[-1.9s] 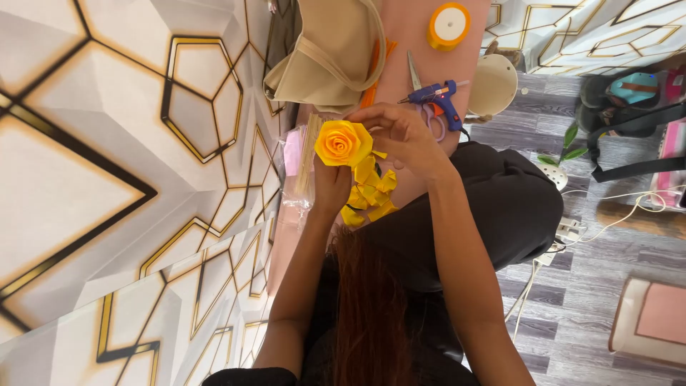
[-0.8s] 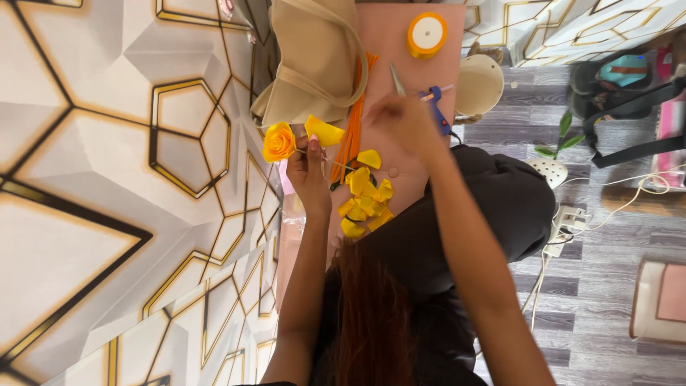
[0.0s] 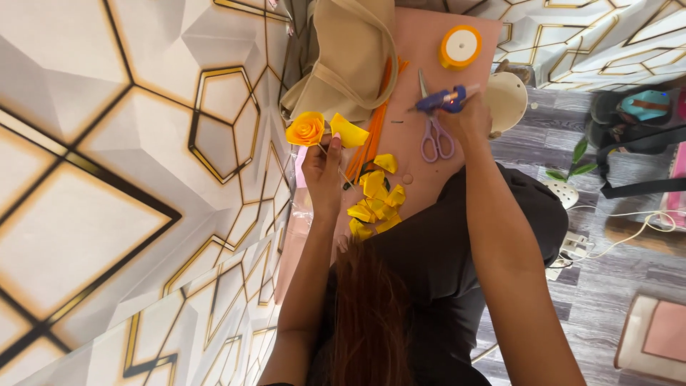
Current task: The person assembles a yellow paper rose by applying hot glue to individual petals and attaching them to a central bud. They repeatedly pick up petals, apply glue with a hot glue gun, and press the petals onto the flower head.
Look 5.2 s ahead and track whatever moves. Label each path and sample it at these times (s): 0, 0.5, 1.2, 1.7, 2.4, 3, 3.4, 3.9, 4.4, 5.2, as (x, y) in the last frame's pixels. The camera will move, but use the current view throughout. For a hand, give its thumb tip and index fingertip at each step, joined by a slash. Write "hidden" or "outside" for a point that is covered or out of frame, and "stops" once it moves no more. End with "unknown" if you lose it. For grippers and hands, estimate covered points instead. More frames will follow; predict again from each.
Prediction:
yellow rose on a stick: (305, 129) (334, 131) (331, 135) (332, 136) (333, 136) (324, 135) (317, 135) (308, 133) (305, 133) (301, 131)
blue hot glue gun: (444, 101) (452, 83) (426, 99) (418, 97) (421, 96) (417, 99) (411, 103) (411, 106) (411, 106) (433, 95)
yellow ribbon petal: (348, 132) (374, 137) (372, 145) (373, 146) (372, 145) (364, 144) (358, 143) (348, 138) stops
left hand: (335, 138)/(341, 143) (359, 144)/(360, 152) (358, 150)/(358, 142) (359, 151)/(358, 143) (359, 151)/(359, 143) (350, 150)/(351, 140) (344, 147)/(346, 142) (337, 146)/(340, 149) (336, 145)/(338, 145) (329, 144)/(337, 140)
right hand: (433, 113)/(463, 100) (442, 98)/(468, 78) (415, 112)/(438, 83) (409, 113)/(434, 84) (412, 111)/(437, 83) (411, 116)/(433, 88) (411, 119)/(430, 92) (408, 121)/(428, 97) (410, 122)/(430, 98) (429, 116)/(451, 88)

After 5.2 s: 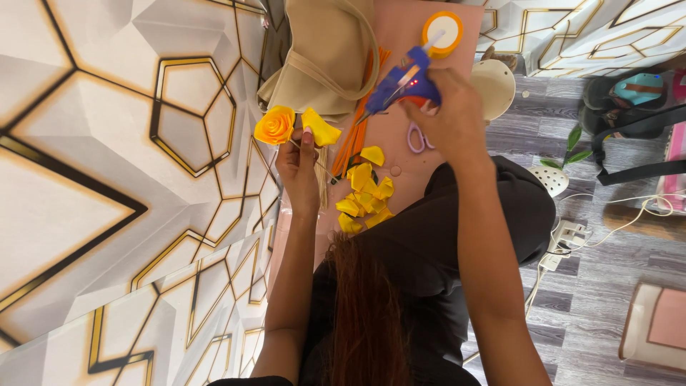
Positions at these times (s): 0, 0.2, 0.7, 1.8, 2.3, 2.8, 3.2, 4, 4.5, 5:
yellow rose on a stick: (274, 125) (276, 130) (303, 136) (289, 143) (307, 140) (293, 148) (306, 155) (325, 151) (332, 154) (334, 157)
blue hot glue gun: (403, 83) (439, 77) (426, 104) (422, 111) stops
yellow ribbon petal: (320, 128) (320, 128) (347, 133) (334, 122) (348, 117) (388, 85) (371, 108) (356, 134) (354, 141) (352, 143)
left hand: (303, 138)/(313, 134) (307, 137)/(316, 136) (333, 144)/(338, 142) (320, 141)/(325, 139) (342, 145)/(335, 128) (314, 149)/(332, 154) (343, 161)/(332, 145) (347, 161)/(350, 148) (349, 167)/(351, 150) (348, 171)/(351, 152)
right hand: (404, 106)/(424, 76) (434, 95)/(459, 81) (429, 115)/(452, 105) (357, 157)/(346, 113) (357, 128)/(348, 110) (403, 87)/(399, 83) (383, 105)/(381, 92) (363, 127)/(357, 115) (361, 135)/(353, 121) (358, 140)/(351, 126)

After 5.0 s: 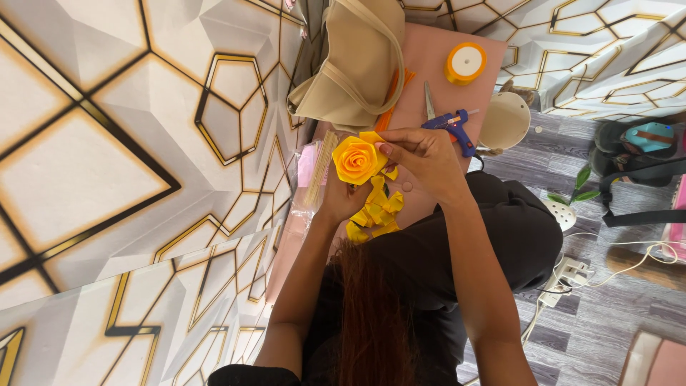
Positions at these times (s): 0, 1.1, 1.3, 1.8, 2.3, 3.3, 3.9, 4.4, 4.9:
yellow ribbon petal: (375, 148) (377, 157) (378, 160) (377, 162) (379, 164) hidden hidden hidden hidden
left hand: (367, 175)/(372, 157) (366, 181)/(369, 151) (367, 180)/(370, 150) (366, 180)/(365, 155) (365, 176)/(366, 150) (369, 168)/(355, 141) (370, 169)/(357, 144) (370, 172)/(371, 160) (372, 174)/(373, 165)
right hand: (381, 145)/(376, 132) (379, 150)/(371, 138) (378, 151)/(368, 139) (381, 149)/(363, 140) (383, 149)/(364, 144) (380, 148)/(363, 141) (372, 163)/(367, 127) (370, 170)/(363, 138) (378, 157)/(372, 156)

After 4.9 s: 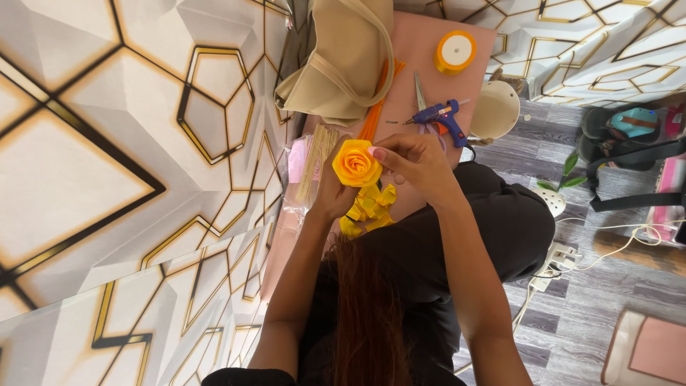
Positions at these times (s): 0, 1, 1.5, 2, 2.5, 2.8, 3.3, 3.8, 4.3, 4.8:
yellow rose on a stick: (357, 163) (351, 152) (357, 146) (359, 139) (363, 141) (366, 142) (354, 150) (359, 166) (354, 153) (355, 163)
left hand: (364, 169)/(365, 159) (353, 164)/(369, 147) (358, 165)/(364, 144) (350, 151)/(368, 158) (343, 148)/(360, 170) (349, 149)/(365, 170) (355, 159)/(367, 149) (371, 172)/(374, 157) (354, 162)/(366, 157) (361, 166)/(370, 156)
right hand: (370, 151)/(364, 150) (367, 159)/(369, 147) (365, 156)/(371, 151) (365, 156)/(367, 148) (364, 154)/(368, 147) (367, 153)/(369, 153) (366, 163)/(362, 160) (356, 157)/(344, 145) (405, 136)/(403, 128) (377, 168)/(378, 152)

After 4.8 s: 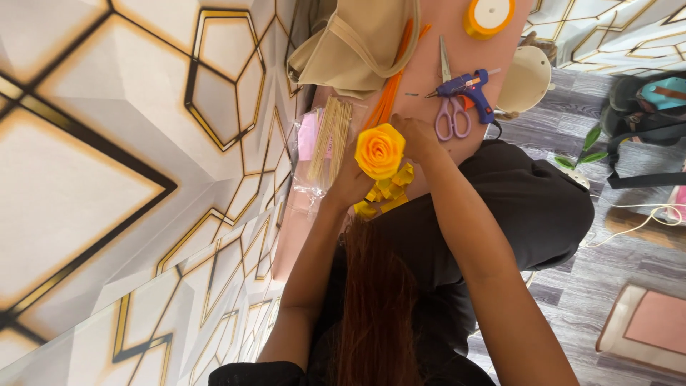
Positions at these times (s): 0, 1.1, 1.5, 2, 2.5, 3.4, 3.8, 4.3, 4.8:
yellow rose on a stick: (379, 150) (379, 138) (384, 140) (384, 142) (371, 128) (331, 117) (325, 114) (339, 114) (341, 116)
blue hot glue gun: (468, 87) (468, 87) (468, 87) (468, 87) (468, 87) (457, 87) (481, 52) (499, 40) (451, 60)
yellow ribbon petal: hidden (408, 139) (412, 140) (410, 141) (414, 117) (387, 109) (380, 107) (390, 108) (394, 109)
left hand: (386, 153)/(395, 142) (407, 154)/(399, 137) (412, 153)/(402, 145) (408, 149)/(395, 147) (416, 154)/(404, 121) (373, 113)/(364, 110) (366, 111)/(359, 107) (376, 114)/(365, 104) (379, 115)/(363, 102)
right hand: (393, 147)/(394, 129) (409, 125)/(400, 115) (414, 124)/(402, 113) (411, 128)/(400, 114) (416, 117)/(422, 101) (459, 101)/(490, 80) (472, 64)/(501, 66) (490, 62)/(520, 46) (444, 77)/(479, 56)

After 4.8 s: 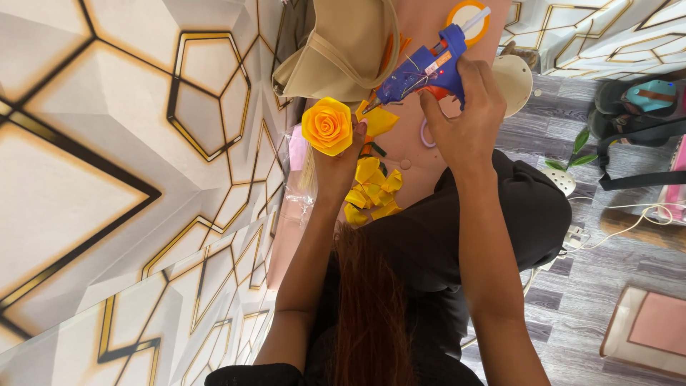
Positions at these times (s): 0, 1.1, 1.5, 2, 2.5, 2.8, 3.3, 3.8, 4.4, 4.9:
yellow rose on a stick: (327, 127) (330, 129) (330, 130) (331, 129) (329, 128) (324, 129) (311, 128) (298, 129) (289, 128) (283, 129)
yellow ribbon petal: (377, 119) (380, 123) (378, 122) (378, 122) (376, 120) (372, 119) (362, 118) (353, 116) (345, 114) (340, 113)
left hand: (363, 124)/(348, 113) (363, 127)/(342, 113) (363, 126)/(341, 113) (363, 126)/(343, 113) (363, 125)/(342, 112) (358, 124)/(338, 113) (349, 123)/(333, 111) (337, 123)/(332, 118) (330, 120)/(324, 114) (323, 121)/(321, 116)

